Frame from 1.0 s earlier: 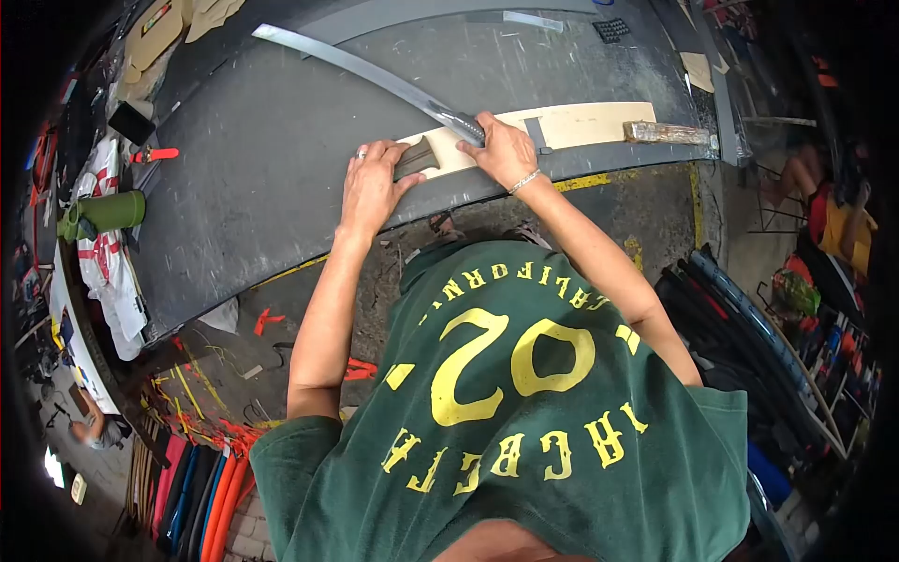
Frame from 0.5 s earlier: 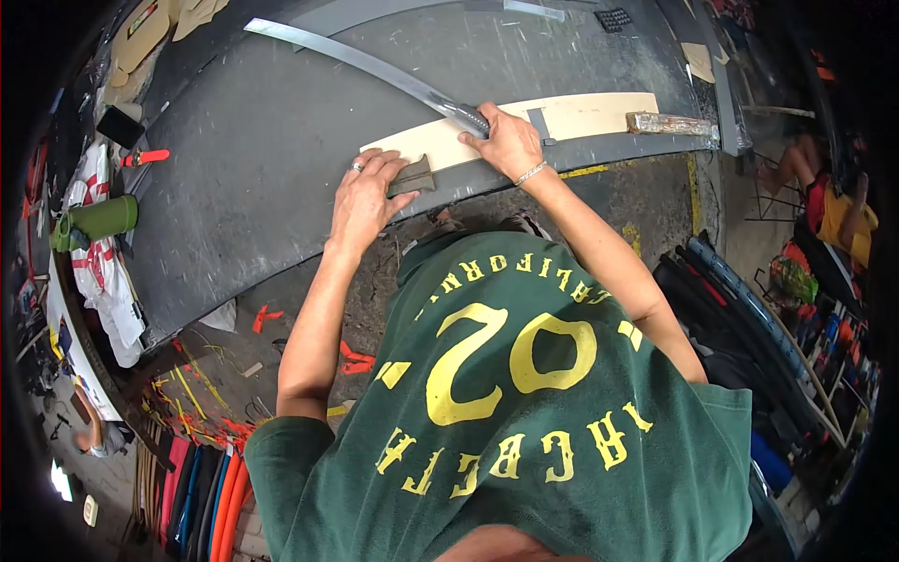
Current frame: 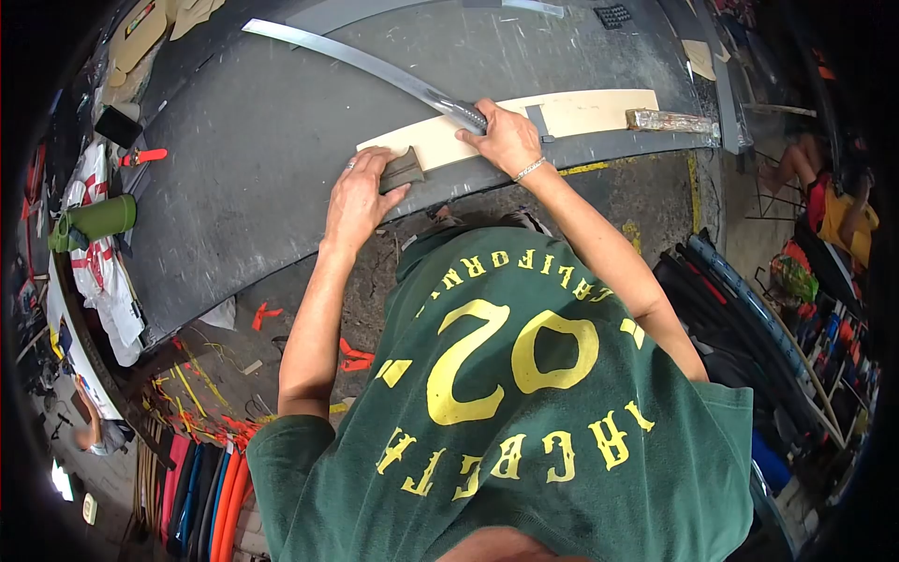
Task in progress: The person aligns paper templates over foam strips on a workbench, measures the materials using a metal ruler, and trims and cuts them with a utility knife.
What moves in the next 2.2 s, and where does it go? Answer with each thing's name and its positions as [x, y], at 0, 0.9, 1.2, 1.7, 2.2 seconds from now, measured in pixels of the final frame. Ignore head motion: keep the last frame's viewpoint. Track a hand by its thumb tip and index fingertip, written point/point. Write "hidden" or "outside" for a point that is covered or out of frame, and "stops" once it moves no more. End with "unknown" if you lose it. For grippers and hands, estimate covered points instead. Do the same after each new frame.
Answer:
long metal ruler: [369, 63] [381, 67] [395, 45] [480, 102] [476, 111]
black and silver utility knife: [465, 114] [462, 111] [509, 71] [577, 86] [585, 91]
T-shaped metal weight with ring end: [395, 171] [377, 181] stops
left hand: [401, 189]/[393, 155] [460, 156]/[453, 140] [483, 143]/[470, 126] [487, 135]/[469, 132] [493, 129]/[463, 114]
right hand: [460, 135]/[477, 117] [462, 134]/[478, 115] [508, 95]/[517, 74] [583, 101]/[579, 80] [593, 104]/[587, 84]

